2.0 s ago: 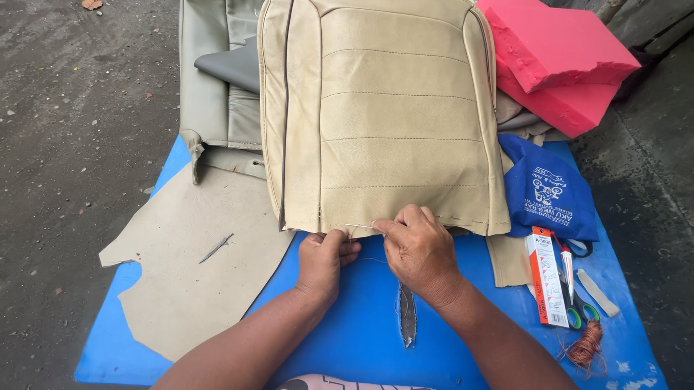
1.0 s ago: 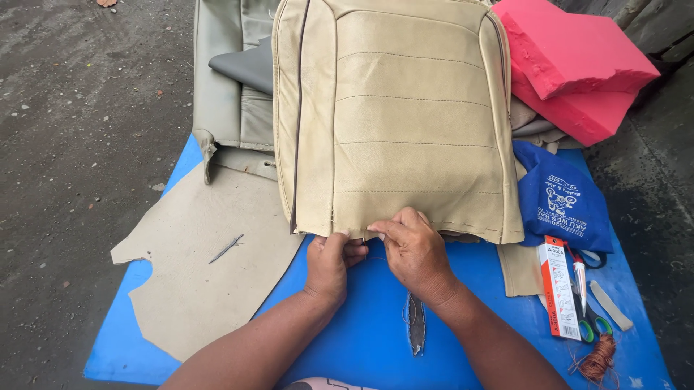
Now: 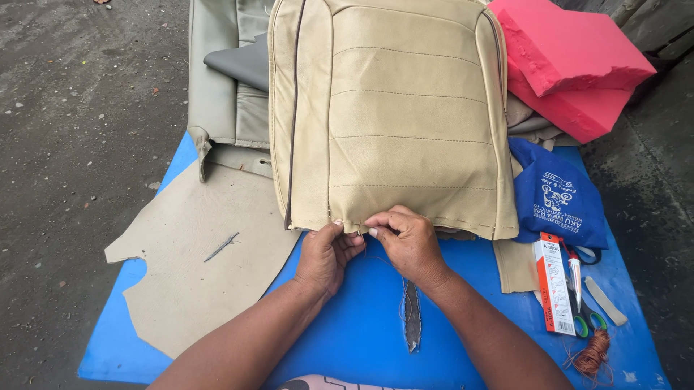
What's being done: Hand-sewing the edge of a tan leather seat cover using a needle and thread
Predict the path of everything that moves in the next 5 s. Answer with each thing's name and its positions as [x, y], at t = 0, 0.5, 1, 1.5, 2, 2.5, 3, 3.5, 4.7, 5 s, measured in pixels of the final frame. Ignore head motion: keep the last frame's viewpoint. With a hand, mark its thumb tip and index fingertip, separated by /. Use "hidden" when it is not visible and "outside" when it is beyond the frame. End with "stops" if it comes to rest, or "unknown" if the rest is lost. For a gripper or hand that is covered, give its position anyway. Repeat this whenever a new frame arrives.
sewing needle with orange thread: [364, 226] [358, 231] [277, 253] [384, 371] [335, 235] [331, 234] [335, 234] [320, 369] [349, 228] [345, 230]
left hand: [344, 223]/[354, 230] [346, 222]/[353, 233] [348, 224]/[356, 224] [332, 220]/[339, 215] [340, 220]/[347, 215] [336, 215]/[347, 218] [333, 216]/[347, 207] [339, 217]/[347, 215] [322, 226]/[326, 235] [323, 226]/[325, 233]
right hand: [369, 226]/[365, 222] [357, 222]/[361, 217] [294, 238]/[298, 240] outside [338, 234]/[354, 243] [328, 243]/[347, 237] [340, 232]/[354, 245] [326, 366]/[341, 371] [366, 229]/[360, 229] [366, 231]/[359, 233]

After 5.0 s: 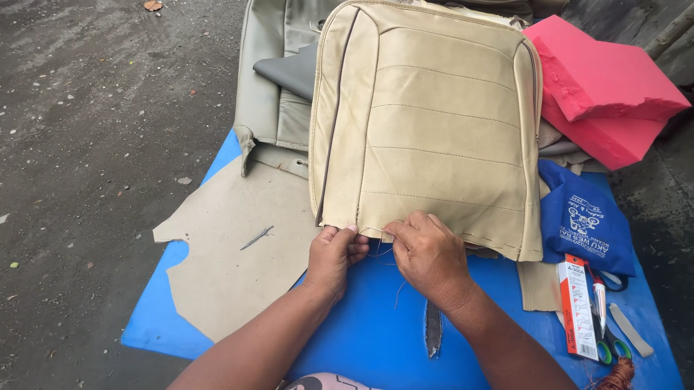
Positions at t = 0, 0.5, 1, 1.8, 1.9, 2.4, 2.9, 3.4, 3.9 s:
tan leather seat cover: [425, 130] [426, 130] [426, 129] [426, 132] [427, 131] [431, 138] stops
sewing needle with orange thread: [378, 231] [372, 229] [368, 229] [362, 231] [360, 229] [332, 239] [364, 365] [353, 253] [338, 370]
left hand: [355, 226]/[356, 234] [354, 225]/[355, 232] [347, 225]/[345, 231] [354, 227]/[351, 236] [352, 226]/[350, 234] [367, 238]/[367, 251] [352, 239]/[366, 235] [360, 238]/[356, 243] [358, 239]/[365, 235]
right hand: [399, 233]/[392, 234] [386, 228]/[379, 229] [377, 225]/[372, 225] [373, 225]/[368, 226] [371, 223]/[370, 224] [342, 236]/[354, 237] outside [365, 247]/[369, 253] [336, 374]/[348, 372]

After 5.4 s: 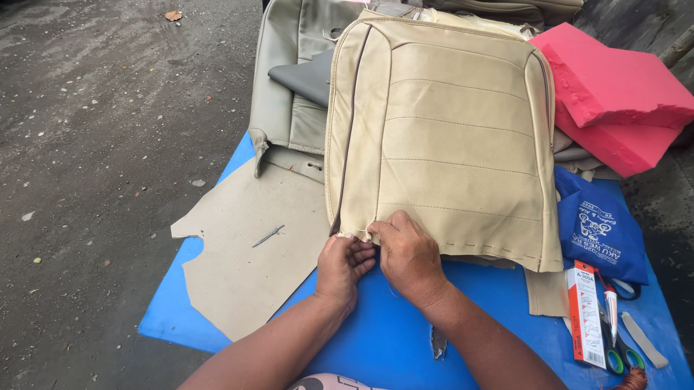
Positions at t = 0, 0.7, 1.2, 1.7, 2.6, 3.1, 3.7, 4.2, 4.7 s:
tan leather seat cover: [442, 141] [438, 140] [445, 146] [443, 141] [442, 143] [438, 140] [444, 142] [468, 145] [448, 145]
sewing needle with orange thread: [367, 232] [340, 226] [331, 228] [253, 289] [341, 256] [353, 314] [442, 287] [541, 269] [537, 271]
left hand: [357, 236]/[360, 239] [352, 233]/[352, 237] [354, 232]/[354, 237] [357, 228]/[360, 229] [339, 222]/[343, 234] [340, 224]/[355, 223] [347, 224]/[341, 224] [435, 294]/[441, 291] [520, 269]/[517, 276]
right hand: [383, 231]/[373, 230] [364, 227]/[358, 227] [354, 226]/[352, 212] [274, 271]/[288, 273] [343, 262]/[350, 242] [359, 323]/[361, 327] [443, 288]/[438, 272] [545, 280]/[534, 267] [543, 274]/[541, 260]

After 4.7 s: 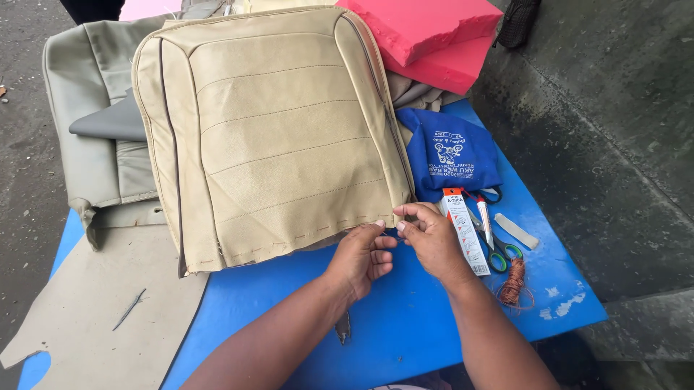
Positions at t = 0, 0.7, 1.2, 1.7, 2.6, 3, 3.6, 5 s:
sewing needle with orange thread: [398, 220] [418, 229] [398, 229] [390, 223] [374, 228] [361, 257] [355, 235] [311, 315]
left hand: [383, 225]/[386, 231] [396, 218]/[395, 222] [386, 219]/[385, 224] [381, 224]/[386, 225] [363, 223]/[375, 227] [360, 220]/[373, 224] [341, 229]/[349, 230] [322, 237]/[333, 235]
right hand: [403, 221]/[398, 208] [421, 242]/[417, 227] [407, 242]/[399, 236] [404, 236]/[399, 233] [383, 240]/[381, 235] [366, 259]/[365, 258] [360, 245]/[358, 239] [314, 305]/[313, 303]

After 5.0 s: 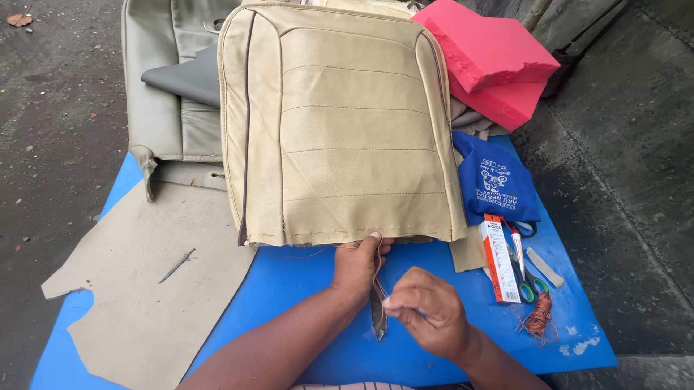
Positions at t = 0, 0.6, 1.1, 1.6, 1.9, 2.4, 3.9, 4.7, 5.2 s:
sewing needle with orange thread: [385, 303] [379, 251] [360, 283] [357, 249] [357, 249] [334, 353] [327, 248] [314, 383] [306, 249]
left hand: [376, 233]/[386, 234] [361, 235]/[373, 237] [359, 232]/[373, 240] [332, 237]/[337, 235] [334, 233]/[330, 241] [331, 232]/[333, 235] [315, 236]/[320, 240] [314, 235]/[316, 238] [279, 236]/[289, 237]
right hand: [389, 294]/[388, 292] [383, 257]/[381, 251] [367, 285]/[363, 279] [364, 264]/[362, 256] [362, 258]/[359, 251] [335, 359]/[329, 360] [336, 256]/[332, 251] [317, 376]/[311, 376] [315, 257]/[309, 251]

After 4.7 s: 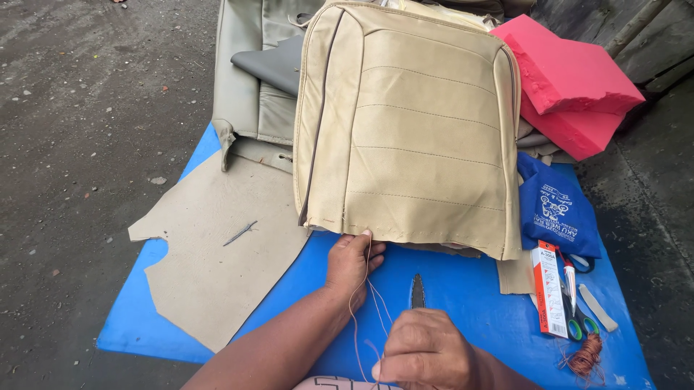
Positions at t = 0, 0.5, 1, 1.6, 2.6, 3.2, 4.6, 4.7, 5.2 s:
tan leather seat cover: [408, 128] [408, 126] [407, 127] [407, 125] [408, 129] [407, 128] [421, 135] stops
sewing needle with orange thread: [380, 363] [366, 240] [365, 242] [345, 329] [344, 244] [331, 326] [374, 298] [379, 309] [525, 353]
left hand: [369, 229]/[371, 232] [339, 224]/[346, 227] [342, 224]/[351, 229] [339, 225]/[348, 229] [331, 223]/[332, 230] [330, 219]/[331, 227] outside outside [432, 312]/[424, 308]
right hand: [384, 356]/[375, 356] [374, 249]/[368, 242] [369, 246]/[364, 239] [348, 375]/[337, 363] [351, 246]/[346, 239] [345, 316]/[341, 314] [375, 308]/[372, 302] [377, 321]/[375, 322] outside

